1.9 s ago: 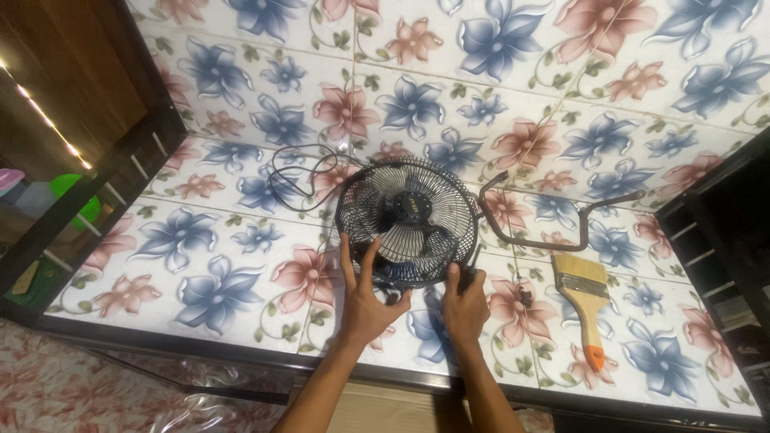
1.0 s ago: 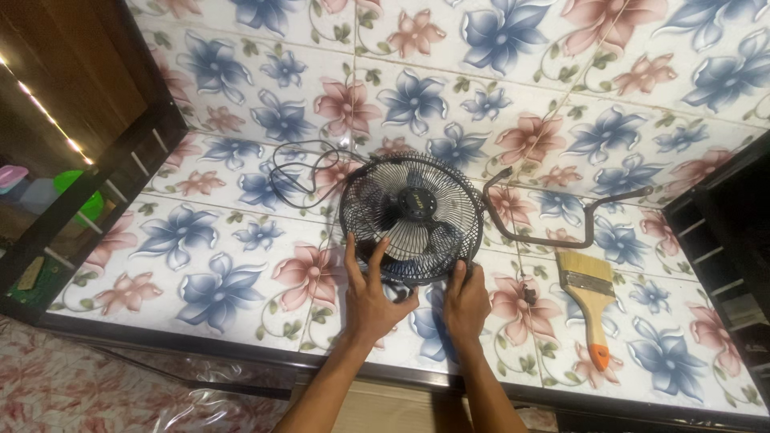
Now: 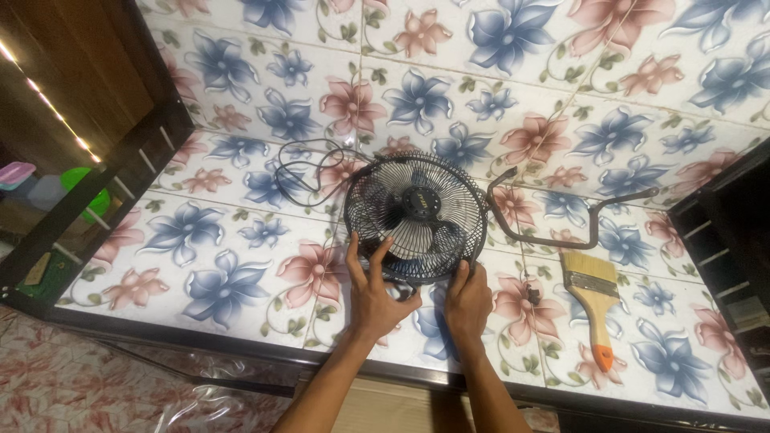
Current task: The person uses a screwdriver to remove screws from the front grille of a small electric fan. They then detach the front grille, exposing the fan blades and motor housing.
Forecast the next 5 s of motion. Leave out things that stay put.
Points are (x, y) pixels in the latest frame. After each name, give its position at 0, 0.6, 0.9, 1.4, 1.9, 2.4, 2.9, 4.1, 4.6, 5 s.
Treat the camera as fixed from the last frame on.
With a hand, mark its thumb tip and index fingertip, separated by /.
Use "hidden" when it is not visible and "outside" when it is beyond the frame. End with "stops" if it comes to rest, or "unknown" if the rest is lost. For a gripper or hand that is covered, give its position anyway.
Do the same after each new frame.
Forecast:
black-handled screwdriver: (472, 269) (473, 269) (474, 270) (473, 269) (474, 270) (475, 275) (488, 269) (486, 271) (490, 269) (495, 272)
left hand: (419, 288)/(387, 235) (424, 290)/(390, 236) (424, 289)/(391, 235) (426, 290)/(390, 235) (427, 290)/(390, 235) (409, 283)/(375, 228) (396, 269)/(359, 240) (370, 253)/(351, 241) (416, 271)/(357, 236) (419, 272)/(355, 234)
right hand: (465, 260)/(463, 274) (467, 260)/(464, 273) (467, 260)/(465, 273) (467, 260)/(464, 276) (467, 260)/(464, 275) (467, 259)/(464, 273) (487, 260)/(476, 274) (477, 262)/(475, 267) (481, 260)/(480, 257) (486, 262)/(488, 258)

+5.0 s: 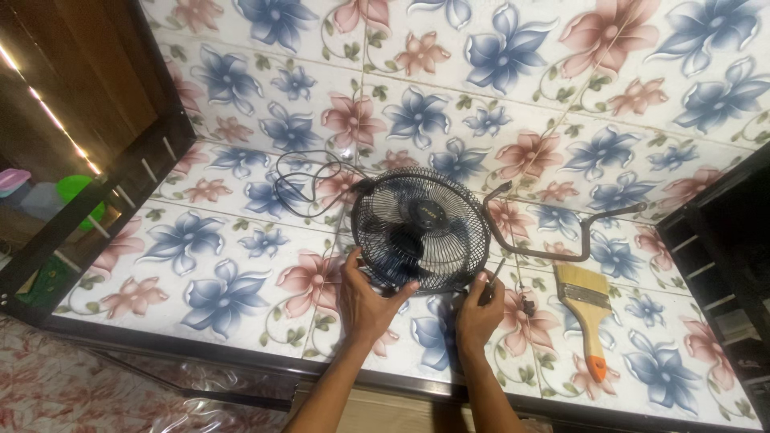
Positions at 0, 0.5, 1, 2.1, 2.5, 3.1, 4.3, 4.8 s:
black-handled screwdriver: (491, 285) (489, 284) (490, 285) (493, 287) (494, 288) (489, 285) (526, 293) (500, 262)
left hand: (417, 285)/(355, 247) (372, 266)/(365, 266) (378, 266)/(373, 272) (378, 268)/(378, 279) (362, 244)/(344, 232) (407, 222)/(356, 201) (435, 205)/(396, 162) (407, 200)/(385, 174)
right hand: (482, 276)/(483, 272) (476, 273)/(485, 260) (476, 274)/(474, 286) (482, 280)/(475, 288) (482, 279)/(474, 290) (472, 280)/(487, 259) (511, 291)/(513, 285) (487, 263)/(487, 263)

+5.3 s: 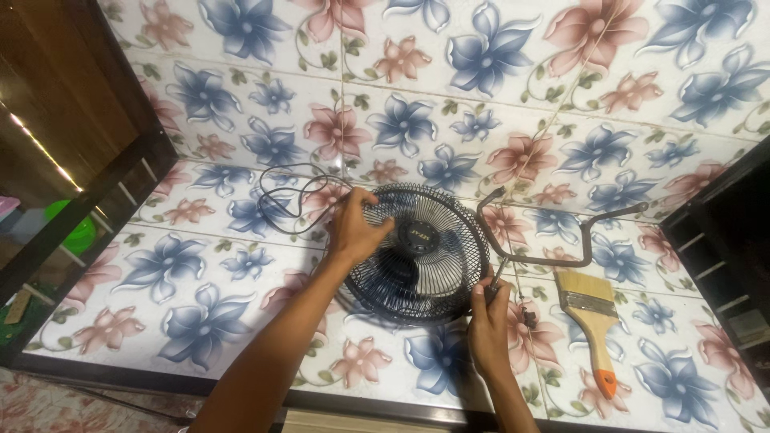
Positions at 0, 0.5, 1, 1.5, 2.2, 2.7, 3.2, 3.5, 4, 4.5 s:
black wire front fan grille: (416, 249) (395, 259) (287, 278) (215, 298) (206, 287) stops
fan body with blades and rear grille: (411, 255) (418, 260) (418, 260) (418, 260) (418, 260) (418, 260) (418, 260) (418, 260) (425, 267) (429, 268)
black-handled screwdriver: (494, 284) (479, 300) (356, 328) (304, 313) (371, 352) (487, 351) (499, 340) (494, 339) (486, 336) (483, 334)
left hand: (390, 220)/(371, 200) (371, 229)/(344, 205) (230, 255)/(209, 236) (172, 275)/(138, 264) (172, 252)/(148, 239) (387, 345)/(390, 313) (463, 374)/(474, 338) (415, 287)/(402, 267) (385, 278)/(361, 265) (397, 301)/(367, 292)
right hand: (480, 288)/(479, 287) (460, 304)/(459, 302) (343, 351)/(343, 341) (290, 316)/(291, 316) (361, 353)/(363, 336) (475, 342)/(478, 333) (485, 338)/(489, 333) (482, 333)/(482, 330) (474, 329)/(474, 329) (472, 332)/(487, 325)

